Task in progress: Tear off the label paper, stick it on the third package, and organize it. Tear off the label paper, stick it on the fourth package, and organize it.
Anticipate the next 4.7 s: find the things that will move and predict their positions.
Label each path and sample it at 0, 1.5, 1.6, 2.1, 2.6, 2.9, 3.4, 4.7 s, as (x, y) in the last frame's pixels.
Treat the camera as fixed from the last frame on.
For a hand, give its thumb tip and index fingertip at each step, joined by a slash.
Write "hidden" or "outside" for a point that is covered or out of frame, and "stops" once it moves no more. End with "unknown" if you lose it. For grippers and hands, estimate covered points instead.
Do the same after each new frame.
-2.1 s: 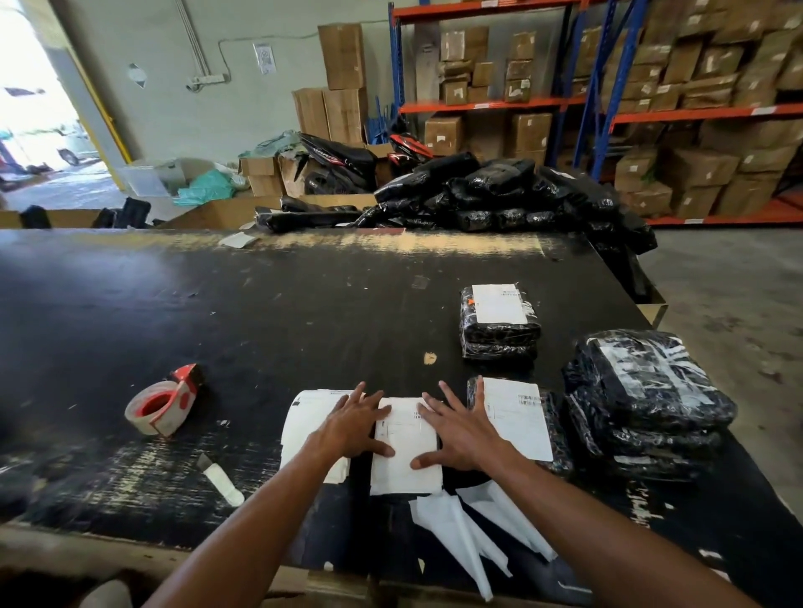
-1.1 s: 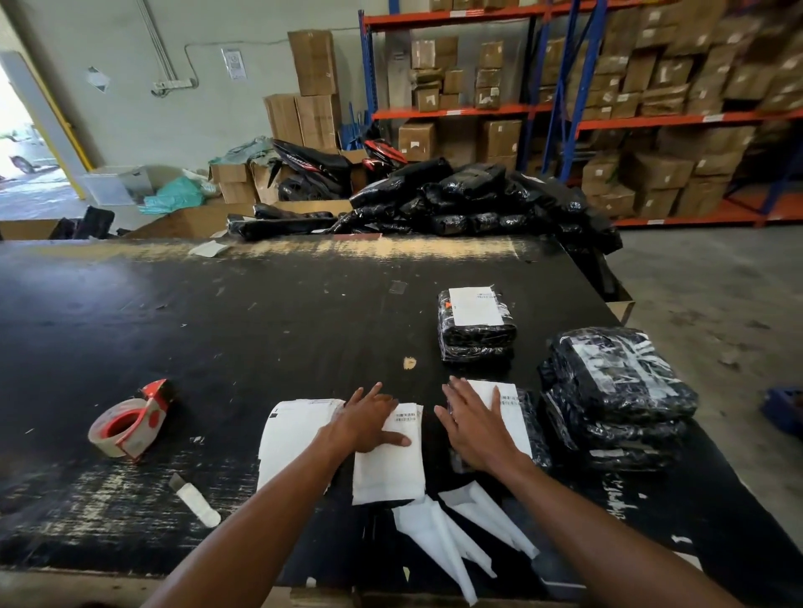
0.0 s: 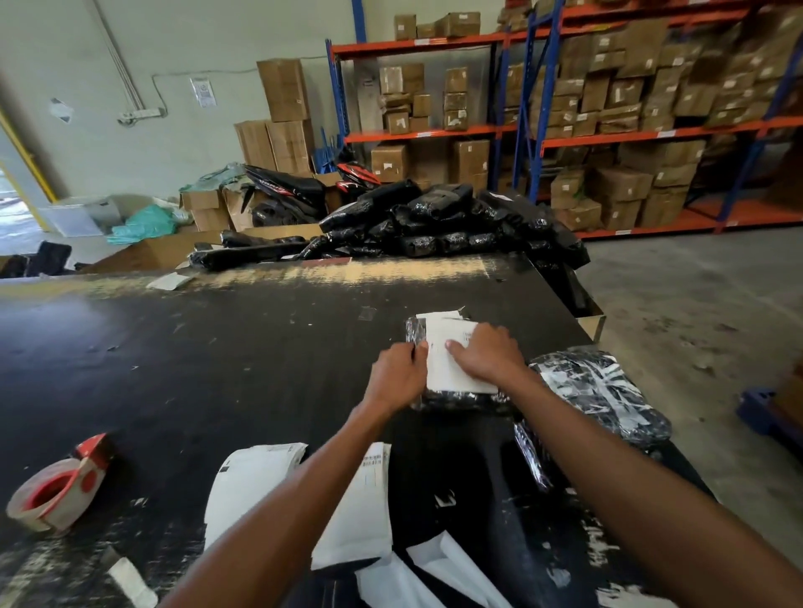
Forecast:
black plastic-wrapped package: (458, 361) (445, 321) stops
white shipping label: (355, 508) (355, 508) (355, 508) (355, 508) (355, 474) (411, 440) (476, 424) (573, 401)
left hand: (424, 343)/(416, 376) (339, 459)/(340, 424) (338, 493)/(337, 440) (340, 466)/(336, 432) (354, 433)/(360, 417) (438, 415)/(426, 394) (508, 403)/(488, 378) (546, 367)/(564, 384)
right hand: (448, 345)/(477, 344) (348, 456)/(355, 413) (348, 499)/(361, 433) (358, 475)/(360, 446) (397, 425)/(392, 422) (467, 389)/(465, 398) (545, 376)/(537, 387) (582, 355)/(569, 356)

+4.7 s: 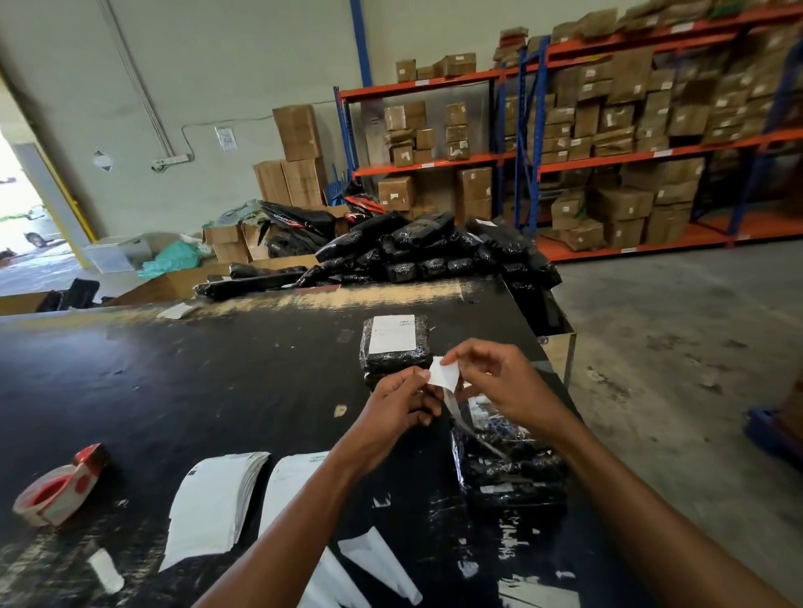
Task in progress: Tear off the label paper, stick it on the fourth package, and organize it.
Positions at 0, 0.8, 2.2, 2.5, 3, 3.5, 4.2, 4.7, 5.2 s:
black plastic-wrapped package: (502, 427) (502, 427) (502, 427) (502, 427) (502, 427) (502, 427) (498, 390) (479, 332) (475, 373)
white shipping label: (457, 404) (505, 405) (494, 392) (493, 396) (493, 397) (491, 398) (495, 380) (478, 323) (474, 364)
curled white backing paper: hidden hidden hidden hidden (491, 454) (416, 507) (427, 492) stops
left hand: (430, 374)/(443, 388) (485, 396)/(477, 390) (474, 383)/(465, 401) (467, 382)/(468, 410) (477, 472)/(475, 495) (390, 512)/(381, 529) (474, 364)/(469, 374) (461, 321)/(454, 322) (455, 364)/(443, 361)
right hand: (460, 364)/(447, 365) (501, 416)/(493, 402) (490, 365)/(486, 353) (481, 381)/(479, 361) (480, 390)/(479, 364) (483, 387)/(488, 362) (520, 368)/(523, 355) (499, 315)/(502, 311) (492, 358)/(498, 350)

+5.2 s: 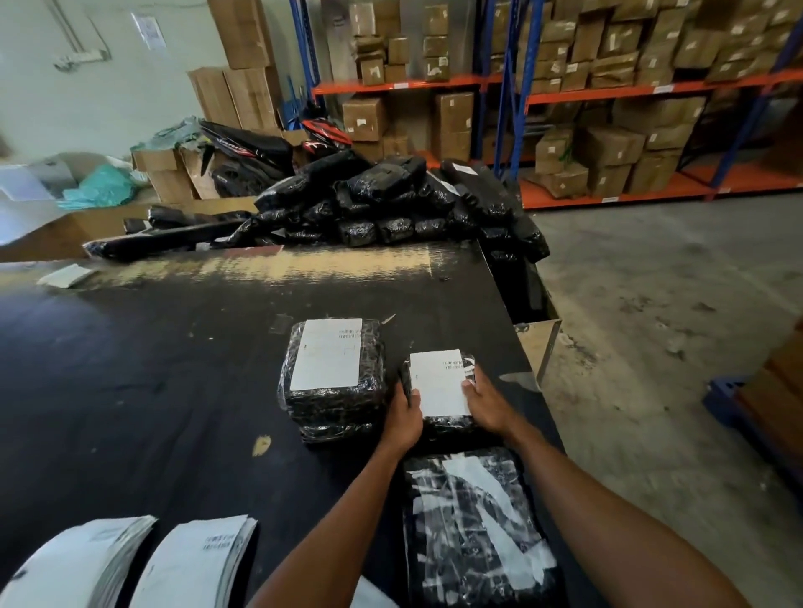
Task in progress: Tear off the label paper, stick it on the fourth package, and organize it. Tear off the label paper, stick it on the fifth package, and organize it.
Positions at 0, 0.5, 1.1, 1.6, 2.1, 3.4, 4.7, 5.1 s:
white shipping label: (188, 570) (188, 570) (188, 570) (188, 570) (188, 570) (255, 504) (315, 512) (342, 543)
left hand: (415, 390)/(399, 380) (420, 415)/(411, 399) (299, 483)/(314, 474) (170, 607)/(182, 545) outside/(183, 554) (249, 514)/(240, 467) (264, 498)/(216, 471) (267, 508)/(295, 523)
right hand: (464, 382)/(471, 364) (459, 378)/(466, 366) (378, 440)/(388, 432) outside/(222, 544) (197, 597)/(210, 560) (304, 484)/(310, 448) (298, 490)/(298, 462) (282, 513)/(290, 478)

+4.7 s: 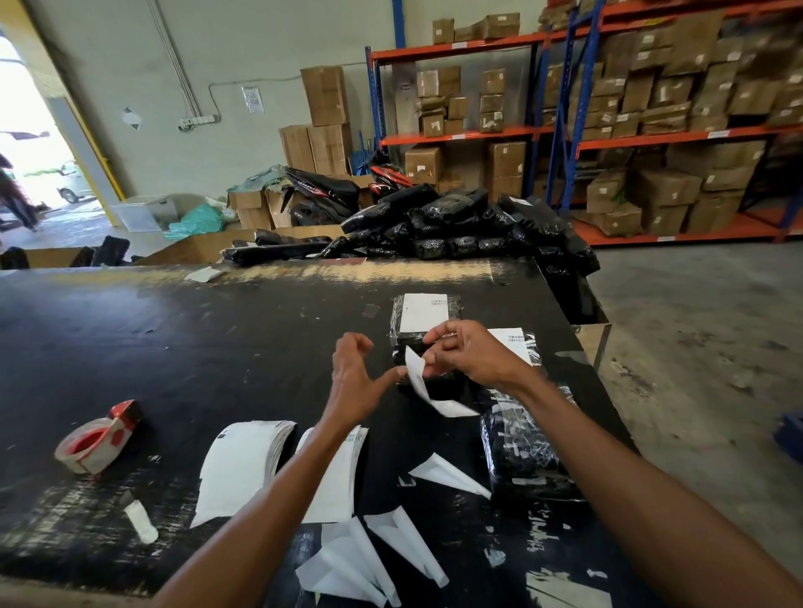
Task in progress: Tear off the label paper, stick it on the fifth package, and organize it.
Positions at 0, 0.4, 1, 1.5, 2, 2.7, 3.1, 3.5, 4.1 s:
white shipping label: (429, 392) (448, 411) (448, 408) (465, 380) (500, 375) (533, 415) stops
left hand: (402, 370)/(374, 351) (415, 360)/(425, 381) (421, 368)/(431, 380) (441, 346)/(447, 360) (459, 328)/(455, 332) (511, 396)/(498, 421) (504, 396)/(500, 420) (504, 395)/(491, 419) (508, 414)/(503, 440)
right hand: (429, 358)/(427, 345) (420, 368)/(424, 351) (435, 367)/(436, 366) (459, 381)/(463, 365) (503, 382)/(494, 369) (565, 408)/(573, 426) (567, 405)/(579, 419) (570, 407)/(582, 418) (521, 399)/(517, 375)

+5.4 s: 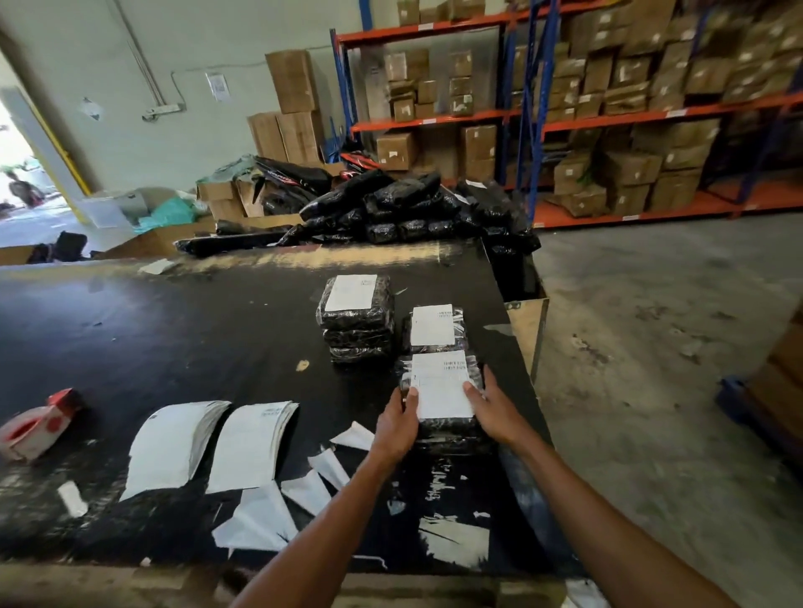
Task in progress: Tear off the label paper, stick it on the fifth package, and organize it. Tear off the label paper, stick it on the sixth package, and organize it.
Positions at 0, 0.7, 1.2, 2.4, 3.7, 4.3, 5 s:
black plastic-wrapped package: (443, 395) (436, 306) (433, 318) stops
white shipping label: (442, 385) (436, 297) (431, 309) stops
white shipping label: (250, 445) (250, 445) (250, 445) (250, 445) (237, 404) (307, 366) (358, 370)
left hand: (413, 389)/(412, 391) (409, 298)/(401, 295) (407, 312)/(405, 310) (304, 373)/(317, 369) (227, 365)/(245, 396) (296, 353)/(294, 321) (365, 361)/(363, 332)
right hand: (462, 384)/(485, 366) (465, 297)/(479, 284) (454, 310)/(465, 301) (374, 338)/(381, 329) (253, 398)/(255, 386) (337, 341)/(346, 343) (396, 337)/(397, 345)

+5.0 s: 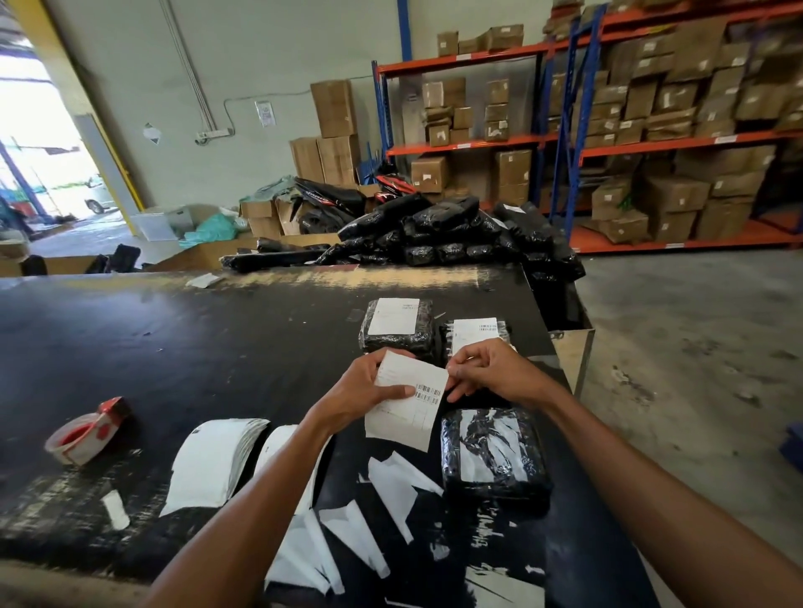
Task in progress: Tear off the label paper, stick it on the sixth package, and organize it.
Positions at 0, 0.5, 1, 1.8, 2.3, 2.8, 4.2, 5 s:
white shipping label: (406, 400) (410, 402) (497, 422) (491, 398) (487, 406) (494, 438) (488, 443) (486, 441)
left hand: (414, 392)/(411, 360) (420, 390)/(415, 359) (459, 371)/(463, 391) (470, 372)/(477, 386) (469, 409)/(463, 405) (464, 426)/(462, 441) (464, 448)/(456, 467) (362, 497)/(355, 509)
right hand: (448, 368)/(448, 376) (454, 376)/(454, 384) (455, 375)/(460, 384) (484, 431)/(488, 394) (489, 423)/(484, 410) (514, 432)/(541, 453) (478, 429)/(478, 405) (467, 472)/(474, 410)

